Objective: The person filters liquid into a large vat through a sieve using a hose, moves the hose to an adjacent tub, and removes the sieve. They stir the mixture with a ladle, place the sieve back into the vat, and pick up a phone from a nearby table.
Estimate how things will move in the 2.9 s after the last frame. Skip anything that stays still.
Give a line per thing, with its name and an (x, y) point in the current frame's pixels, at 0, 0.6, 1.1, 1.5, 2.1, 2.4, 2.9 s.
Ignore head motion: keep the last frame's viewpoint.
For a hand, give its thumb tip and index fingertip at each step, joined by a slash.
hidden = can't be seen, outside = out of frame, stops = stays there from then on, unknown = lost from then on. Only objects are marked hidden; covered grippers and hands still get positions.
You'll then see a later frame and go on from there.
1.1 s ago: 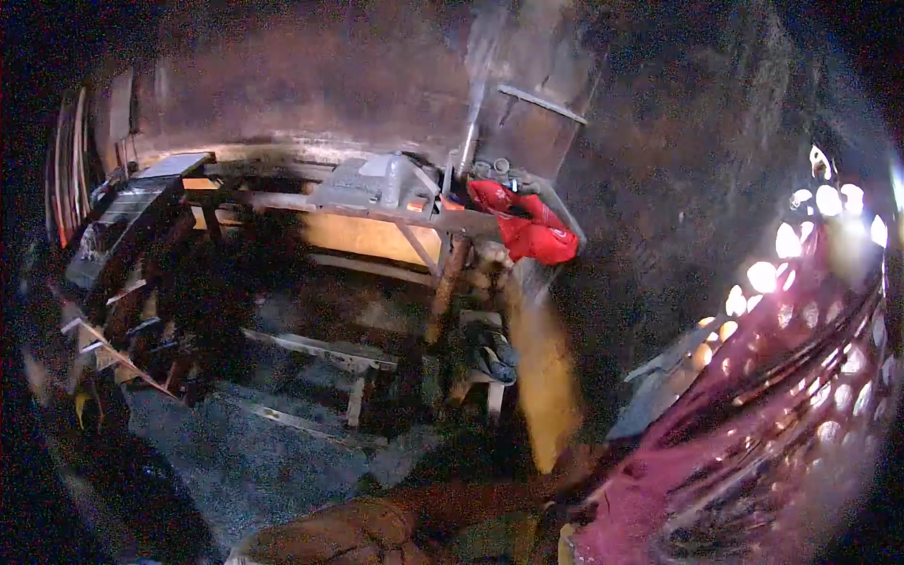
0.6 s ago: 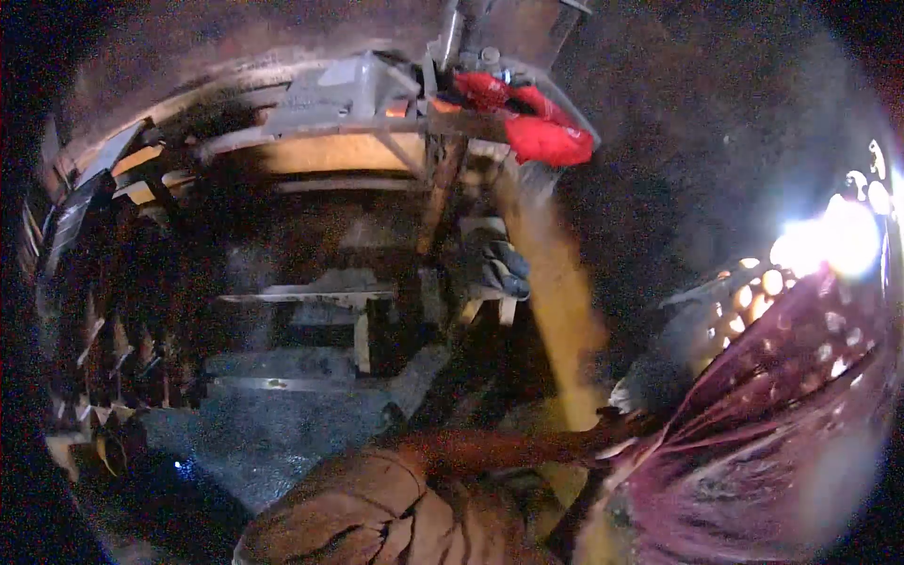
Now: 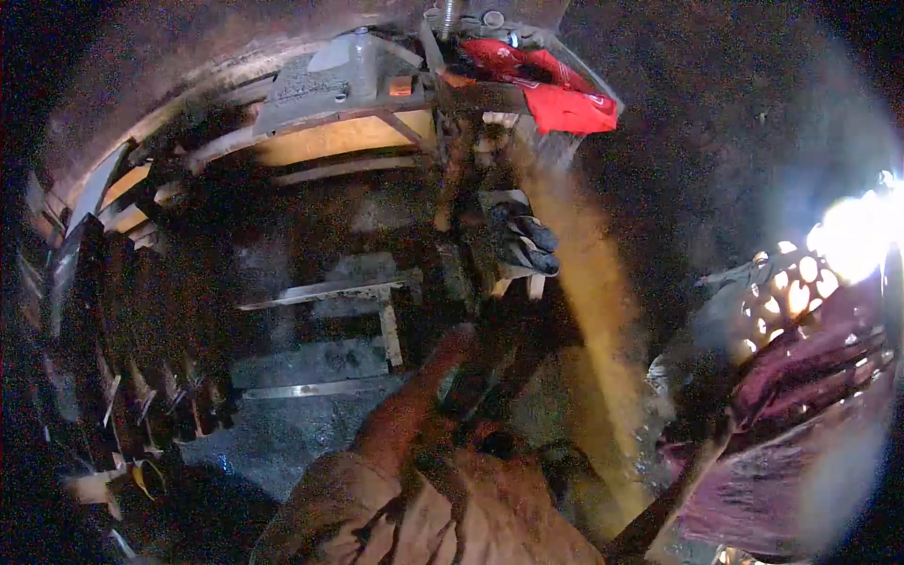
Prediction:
black smartphone: (528, 72) (528, 72) (528, 72) (530, 62) (542, 25) (523, 78) (502, 188)
maroon cloth curtain: (777, 424) (756, 357) hidden hidden hidden hidden hidden
left hand: (494, 360)/(494, 356) (363, 419)/(362, 420) (393, 343)/(389, 346) (389, 358)/(383, 359) (357, 380)/(353, 379) (374, 402)/(370, 401) (487, 229)/(442, 141)
right hand: (711, 422)/(720, 414) (604, 235)/(607, 224) (535, 75)/(537, 64) (534, 64)/(537, 58) (544, 39)/(560, 36) (530, 87)/(536, 82) (543, 135)/(518, 146)

